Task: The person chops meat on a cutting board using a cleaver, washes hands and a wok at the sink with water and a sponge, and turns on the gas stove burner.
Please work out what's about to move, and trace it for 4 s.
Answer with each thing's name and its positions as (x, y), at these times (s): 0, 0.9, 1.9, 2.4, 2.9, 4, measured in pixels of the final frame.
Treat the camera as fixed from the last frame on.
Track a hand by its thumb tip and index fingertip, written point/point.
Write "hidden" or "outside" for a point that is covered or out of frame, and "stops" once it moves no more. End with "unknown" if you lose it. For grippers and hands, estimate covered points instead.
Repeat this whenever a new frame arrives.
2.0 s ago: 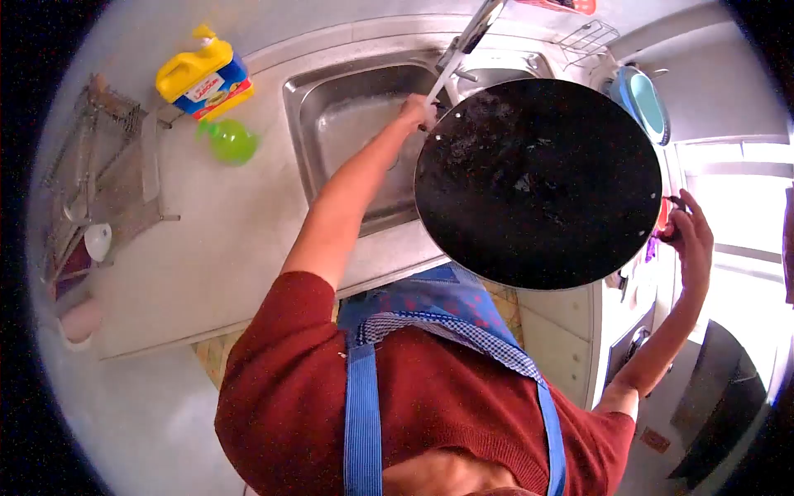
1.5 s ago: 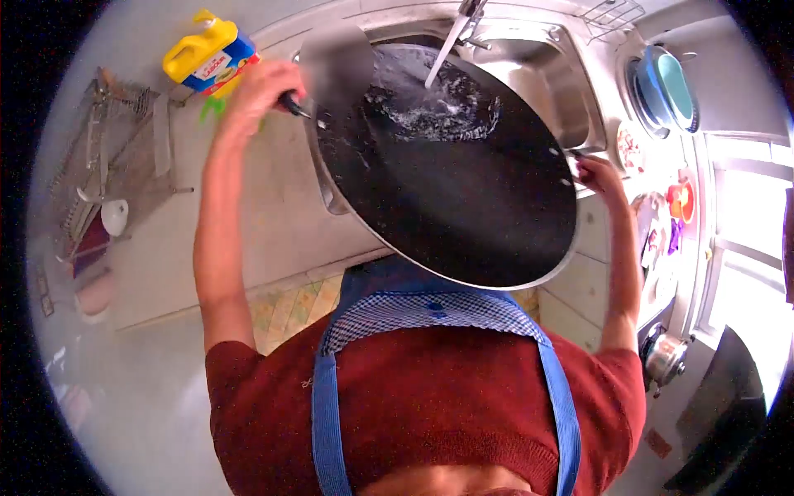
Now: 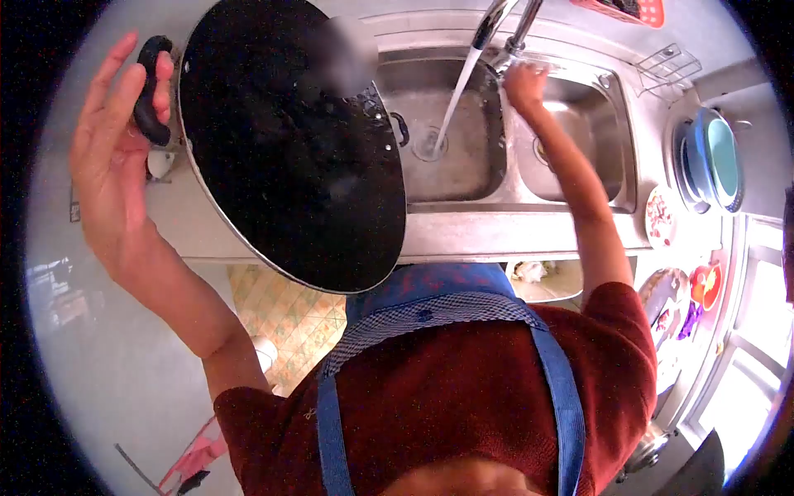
large black wok: hidden (315, 167) (335, 151) (377, 160) (412, 144) (426, 104)
right hand: (507, 78)/(510, 73) (438, 170)/(434, 154) (415, 177)/(432, 132) (508, 141)/(509, 131) (516, 148)/(522, 135) (559, 418)/(561, 415)

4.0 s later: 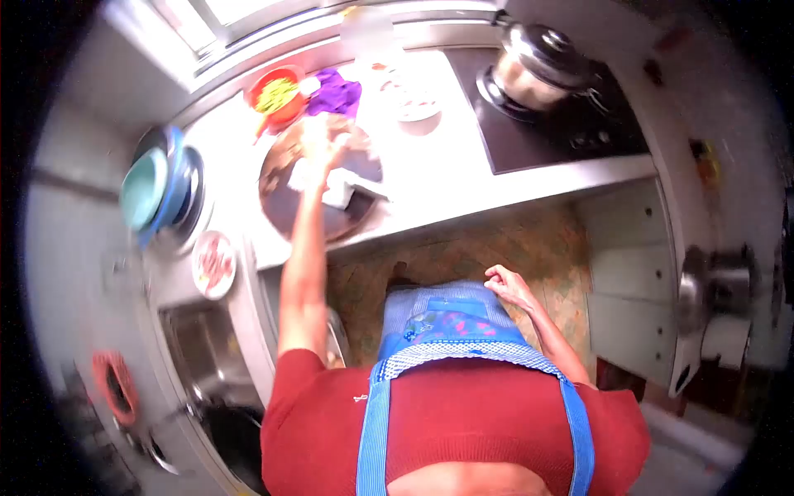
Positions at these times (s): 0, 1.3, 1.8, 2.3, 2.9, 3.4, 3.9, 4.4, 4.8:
purple cloth: (334, 94) (522, 178) (419, 182) hidden hidden hidden (422, 186) hidden hidden
black stove knob: hidden hidden (611, 136) (593, 137) stops
left hand: (350, 138)/(326, 112) (552, 162)/(546, 149) (471, 173)/(458, 156) unknown
right hand: (486, 285)/(488, 273) (565, 182)/(553, 177) (612, 139)/(613, 143) (594, 143)/(594, 143) (600, 141)/(598, 142) (597, 141)/(595, 140) (602, 142)/(599, 141) (605, 141)/(602, 141) (598, 141)/(596, 141)

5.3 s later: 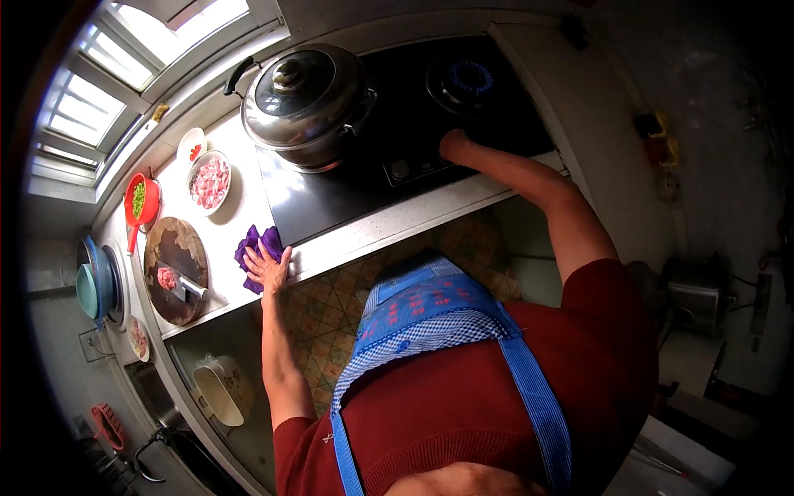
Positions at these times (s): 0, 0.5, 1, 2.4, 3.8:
purple cloth: hidden hidden hidden (259, 253) (260, 291)
right hand: (455, 156)/(453, 154) (449, 155)/(456, 155) (448, 158)/(453, 157) (455, 154)/(455, 154) (238, 357)/(219, 336)

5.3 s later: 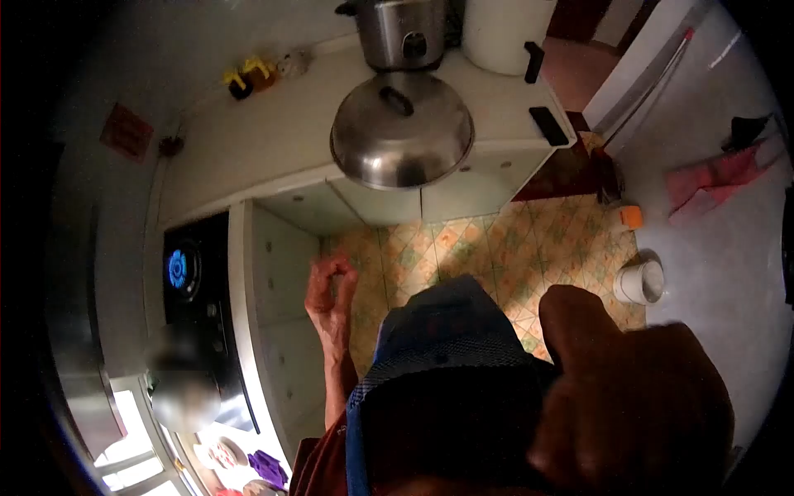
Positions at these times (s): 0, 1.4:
left hand: (350, 275)/(344, 268) outside

